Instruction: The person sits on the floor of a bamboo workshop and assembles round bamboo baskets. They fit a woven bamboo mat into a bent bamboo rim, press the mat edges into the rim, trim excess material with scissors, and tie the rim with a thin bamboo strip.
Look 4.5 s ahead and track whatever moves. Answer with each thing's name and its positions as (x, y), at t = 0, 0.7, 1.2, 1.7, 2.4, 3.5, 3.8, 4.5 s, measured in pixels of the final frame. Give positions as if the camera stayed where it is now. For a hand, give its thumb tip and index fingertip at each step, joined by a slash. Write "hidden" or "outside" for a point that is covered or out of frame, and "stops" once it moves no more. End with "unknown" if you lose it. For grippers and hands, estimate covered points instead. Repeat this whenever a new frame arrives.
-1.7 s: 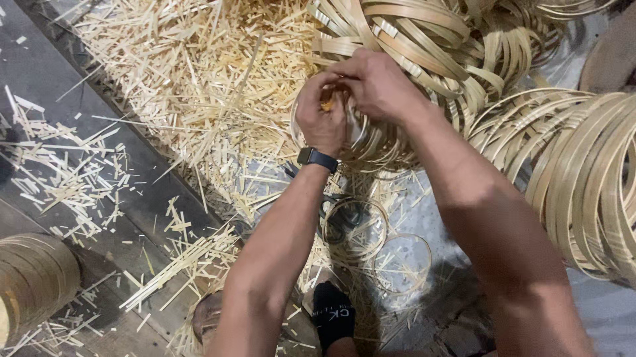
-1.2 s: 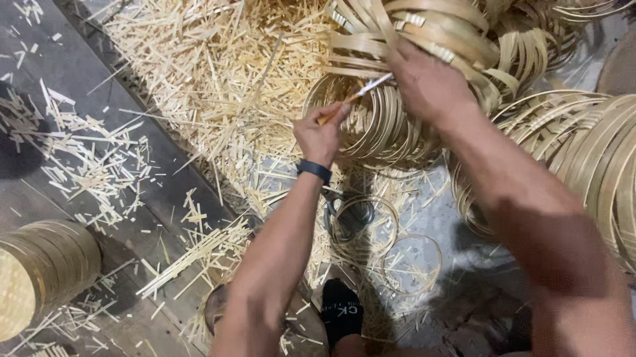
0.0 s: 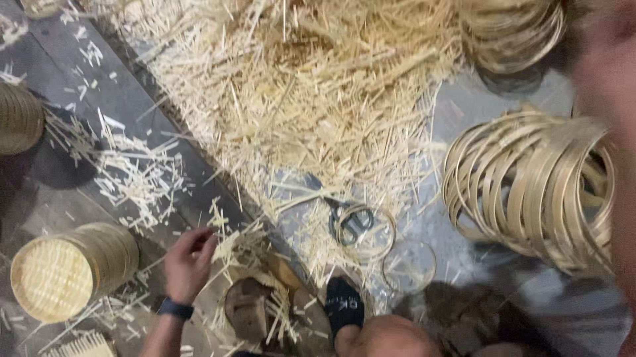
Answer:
large metal scissors: (340, 210) (340, 210) (335, 207) (330, 238) (294, 235) stops
round wooden mold with block handle: (253, 307) (248, 326) (244, 309) (238, 300) (247, 288) (250, 288) (253, 290) (247, 286)
round woven bamboo basket: (263, 297) (248, 287) (249, 274) (248, 267) (254, 268) stops
left hand: (212, 239)/(208, 230) (277, 298)/(230, 302) (269, 295)/(231, 284) (273, 286)/(226, 276) (278, 284)/(254, 259) (276, 282)/(245, 263) (274, 292)/(254, 260) (277, 283)/(261, 262)

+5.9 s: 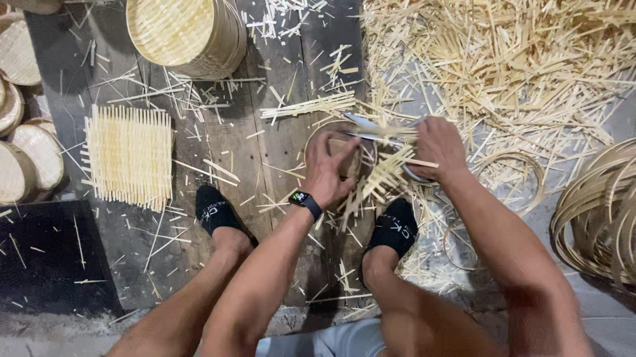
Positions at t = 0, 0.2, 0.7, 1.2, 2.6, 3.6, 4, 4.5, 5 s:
large metal scissors: (393, 137) (402, 136) (456, 120) stops
round wooden mold with block handle: (341, 154) (341, 157) (340, 165) (340, 167) (342, 167) (333, 179) (334, 152) (353, 186) (325, 147)
round woven bamboo basket: (340, 152) (340, 155) (340, 162) (343, 161) (341, 170) (323, 167) (317, 147) (279, 156) outside
left hand: (352, 181)/(354, 136) (347, 186)/(359, 145) (329, 133)/(325, 129) (330, 133)/(327, 131) (325, 166)/(333, 163) (317, 167)/(313, 154) (298, 132)/(306, 133) (308, 164)/(289, 147) (236, 64)/(242, 44)
right hand: (416, 146)/(426, 136) (418, 147)/(431, 142) (384, 177)/(388, 166) (388, 183)/(385, 179) (363, 170)/(362, 177) (375, 199)/(409, 134) (338, 166)/(356, 150) (378, 189)/(366, 172) (347, 160)/(343, 143)

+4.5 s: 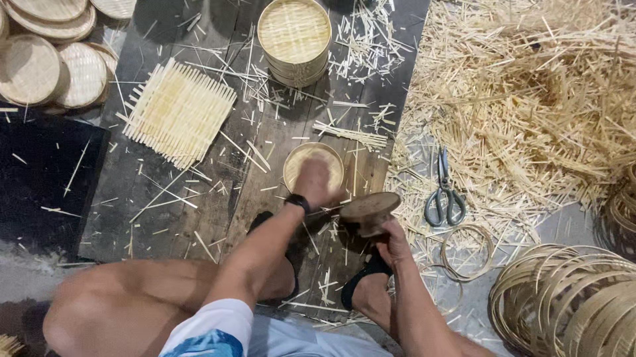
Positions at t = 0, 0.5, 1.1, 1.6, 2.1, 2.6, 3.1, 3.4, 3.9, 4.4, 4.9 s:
round wooden mold with block handle: (370, 211) (352, 177) (353, 186) (340, 175) (335, 177) hidden hidden hidden hidden hidden hidden
round woven bamboo basket: (313, 171) (328, 42) (295, 20) (293, 39) stops
woven bamboo mat: (180, 112) (180, 112) (180, 112) (176, 103) (294, 105) (342, 182) (348, 189) stops
thin bamboo rim ring: (467, 252) (467, 252) (467, 252) (467, 252) (467, 252) (467, 252) (462, 264) (479, 255) (412, 184) (373, 192) (351, 185)
left hand: (330, 185)/(320, 167) (322, 93)/(335, 83) (304, 58)/(307, 50) (221, 130)/(199, 125) (289, 169)/(299, 146) (312, 180)/(306, 170) (278, 166)/(257, 153) (281, 145)/(271, 130) (367, 152)/(379, 166) (333, 156)/(335, 174) (315, 165)/(317, 164)
right hand: (382, 222)/(372, 208) (360, 194)/(359, 181) (373, 194)/(366, 192) (356, 188)/(350, 190) (400, 174)/(375, 171) (356, 190)/(362, 186) (434, 258)/(446, 259) (470, 245)/(473, 246) (464, 187)/(451, 191) (430, 177)/(410, 190) (386, 190)/(385, 184)

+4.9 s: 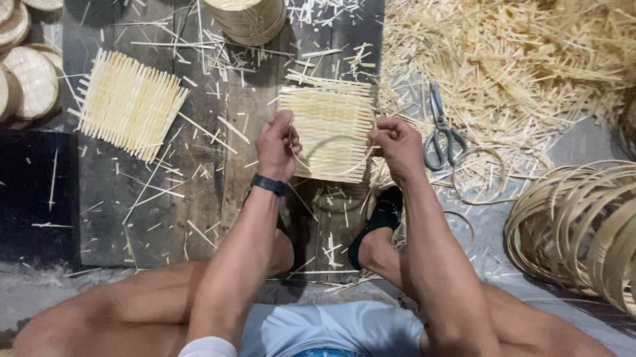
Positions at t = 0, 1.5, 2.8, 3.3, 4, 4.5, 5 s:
large metal scissors: (441, 131) (441, 131) (441, 131) (441, 131) (439, 130) (430, 160) (383, 137)
round wooden mold with block handle: hidden hidden hidden hidden (321, 131) (340, 138) (342, 139)
woven bamboo mat: (326, 134) (323, 129) (332, 119) (322, 140) (328, 142) (340, 127) (342, 129)
thin bamboo rim ring: (333, 134) (320, 136) (326, 123) (321, 135) hidden hidden hidden
left hand: (291, 119)/(293, 119) (291, 134)/(286, 130) (320, 107)/(320, 102) (319, 104)/(312, 115) (317, 171)/(322, 159) (353, 160)/(350, 116) (349, 159)/(334, 114)
right hand: (374, 132)/(372, 126) (353, 125)/(358, 124) (308, 175)/(313, 141) (334, 108)/(332, 112) (435, 152)/(442, 143) (420, 178)/(419, 171) (397, 146)/(415, 140)

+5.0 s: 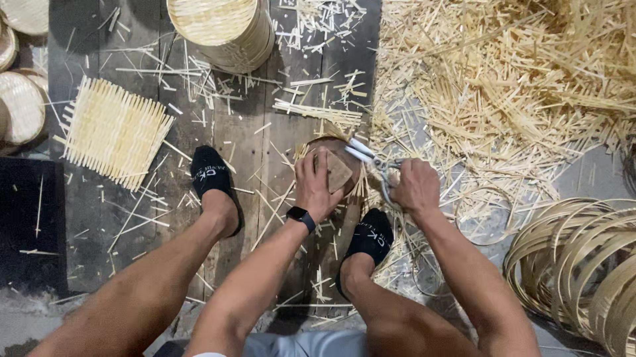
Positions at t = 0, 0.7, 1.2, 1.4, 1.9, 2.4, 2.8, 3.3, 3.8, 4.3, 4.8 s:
large metal scissors: (378, 165) (379, 165) (385, 169) (377, 163) (386, 166) (385, 163) (384, 165) (377, 164) (385, 164) (412, 158) (429, 163)
round wooden mold with block handle: (333, 169) (335, 174) (336, 170) (335, 170) (330, 164) (331, 165) (331, 164) (336, 168) (327, 168) (329, 172) (338, 182)
woven bamboo mat: (330, 165) (331, 170) (331, 168) (331, 169) (327, 163) (329, 163) (328, 162) (332, 166) (325, 166) (327, 171) (338, 179)
left hand: (340, 191)/(323, 147) (347, 198)/(345, 150) (332, 189)/(325, 143) (328, 192)/(335, 147) (342, 188)/(322, 141) (335, 190)/(332, 146) (345, 187)/(325, 143) (332, 190)/(336, 147) (338, 194)/(342, 156) (334, 177)/(327, 141) (344, 143)/(339, 140)
right hand: (392, 177)/(410, 170) (394, 176)/(410, 172) (391, 175)/(408, 171) (393, 177)/(408, 170) (394, 175)/(410, 170) (388, 174)/(412, 170) (385, 177)/(408, 161) (388, 173)/(407, 163) (386, 177)/(410, 169) (410, 179)/(429, 179) (364, 169)/(365, 175)

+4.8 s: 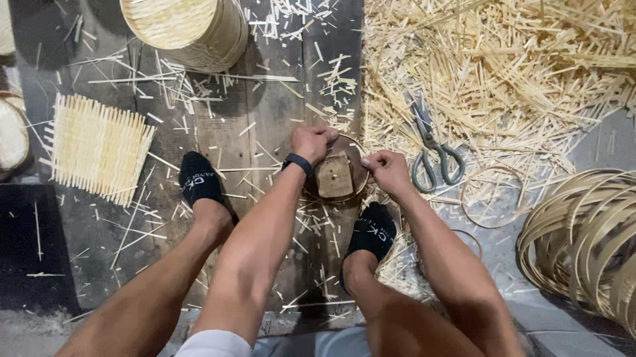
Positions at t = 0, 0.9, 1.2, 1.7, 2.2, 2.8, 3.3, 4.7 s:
round wooden mold with block handle: (335, 174) (335, 162) (337, 167) (349, 178) (397, 185) (377, 192) (370, 193) (324, 154)
woven bamboo mat: (335, 171) (335, 164) (337, 168) (338, 166) (308, 162) (283, 68) outside outside
thin bamboo rim ring: (335, 171) (335, 164) (337, 168) (338, 166) (308, 162) (283, 68) outside outside
woven bamboo mat: (99, 149) (99, 149) (99, 149) (99, 149) (99, 149) (99, 149) (99, 149) (85, 132)
left hand: (337, 131)/(332, 129) (308, 172)/(309, 168) (316, 180)/(318, 177) (322, 181)/(317, 167) (282, 133)/(285, 137) (263, 122)/(275, 104) (188, 35)/(196, 20) (58, 131)/(56, 130)
right hand: (361, 157)/(363, 163) (359, 181)/(357, 188) (357, 182)/(356, 189) (344, 190)/(367, 161) (421, 183)/(403, 172) (393, 190)/(377, 182) (385, 188)/(379, 176) (361, 182)/(354, 189)

